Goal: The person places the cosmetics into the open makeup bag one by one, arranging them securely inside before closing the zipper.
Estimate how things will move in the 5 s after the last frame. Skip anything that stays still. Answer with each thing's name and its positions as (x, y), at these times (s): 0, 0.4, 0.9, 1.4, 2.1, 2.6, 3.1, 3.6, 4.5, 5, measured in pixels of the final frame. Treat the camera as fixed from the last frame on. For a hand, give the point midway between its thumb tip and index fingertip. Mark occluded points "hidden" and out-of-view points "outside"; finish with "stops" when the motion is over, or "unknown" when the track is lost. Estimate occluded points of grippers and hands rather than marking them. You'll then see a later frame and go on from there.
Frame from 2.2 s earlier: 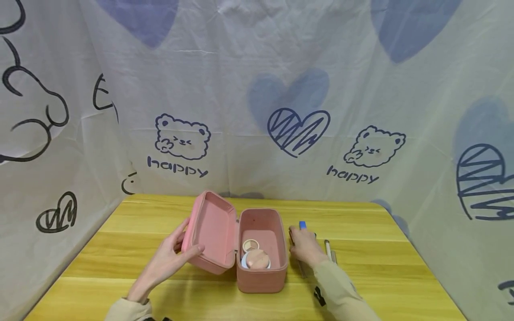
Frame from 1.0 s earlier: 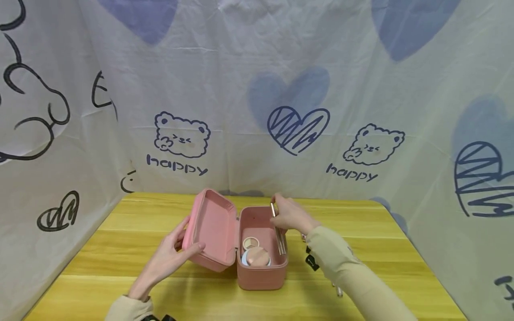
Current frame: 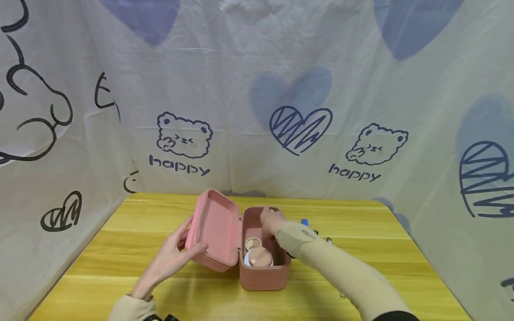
right hand: (265, 223) (264, 226) (261, 225) (261, 225) (262, 228) (265, 227) (296, 233) (336, 249) (331, 250) (330, 251)

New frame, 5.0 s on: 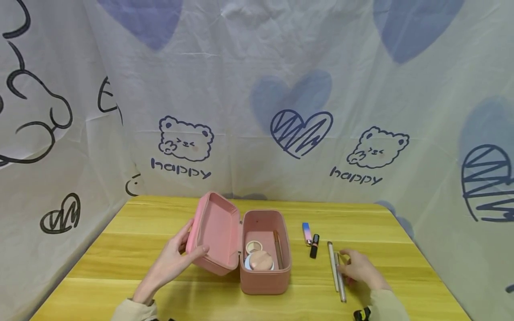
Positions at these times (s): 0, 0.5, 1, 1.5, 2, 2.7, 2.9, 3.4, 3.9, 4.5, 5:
thick silver makeup brush: (341, 277) (339, 277) (339, 275) (338, 266) (329, 259) (295, 237) (287, 234) (275, 234) (274, 247) (274, 251) (274, 253)
right hand: (332, 255) (330, 254) (330, 254) (330, 245) (321, 237) (288, 216) (279, 213) (266, 213) (263, 223) (263, 225) (263, 229)

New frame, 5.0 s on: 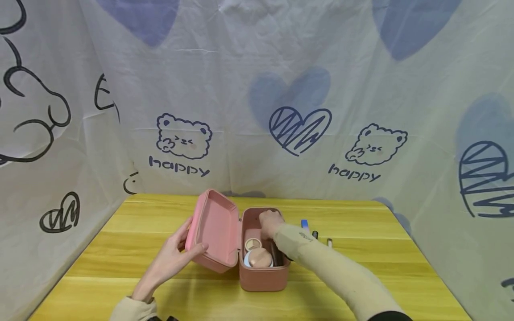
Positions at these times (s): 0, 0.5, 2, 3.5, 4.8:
right hand: (262, 226) (260, 225) (263, 231) (258, 226) (323, 239)

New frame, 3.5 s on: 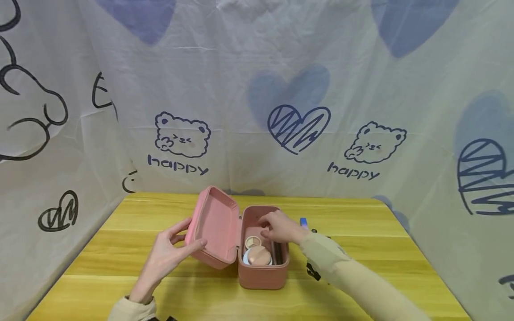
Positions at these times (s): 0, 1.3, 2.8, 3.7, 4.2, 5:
slim white makeup brush: (327, 246) (327, 246) (330, 260) (329, 258) (324, 251) (305, 229)
right hand: (257, 225) (322, 238) (323, 252) (324, 246) (319, 236) (300, 216)

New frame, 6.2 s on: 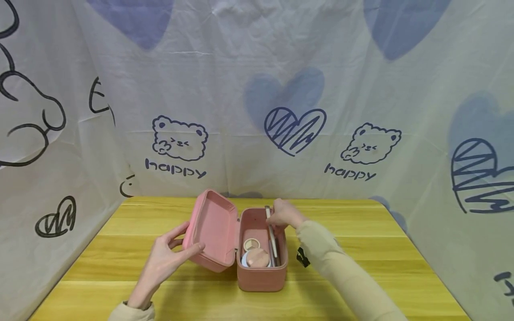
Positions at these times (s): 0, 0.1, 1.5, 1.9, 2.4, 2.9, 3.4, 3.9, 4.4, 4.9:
slim white makeup brush: (271, 232) (271, 233) (269, 248) (269, 250) (268, 248) stops
right hand: (269, 221) (268, 221) (263, 227) (263, 230) (262, 233) (260, 233) (264, 223) (286, 206) (306, 214) (301, 231)

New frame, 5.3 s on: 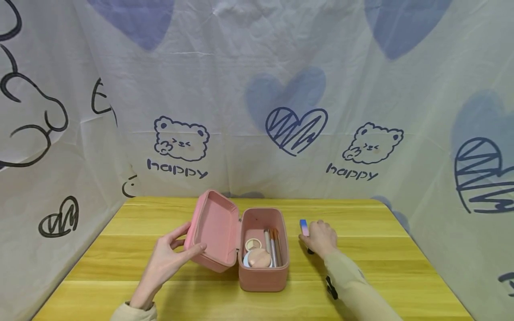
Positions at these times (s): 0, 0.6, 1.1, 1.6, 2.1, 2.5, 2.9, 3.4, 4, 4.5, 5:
blue-pink gradient lipstick: (305, 229) (304, 229) (304, 220) (301, 206) (287, 199) (279, 201) (269, 209) (260, 212) (256, 217) (254, 223) (252, 226)
right hand: (302, 234) (302, 233) (303, 226) (300, 207) (287, 196) (278, 198) (266, 204) (257, 206) (254, 210) (251, 213) (251, 214)

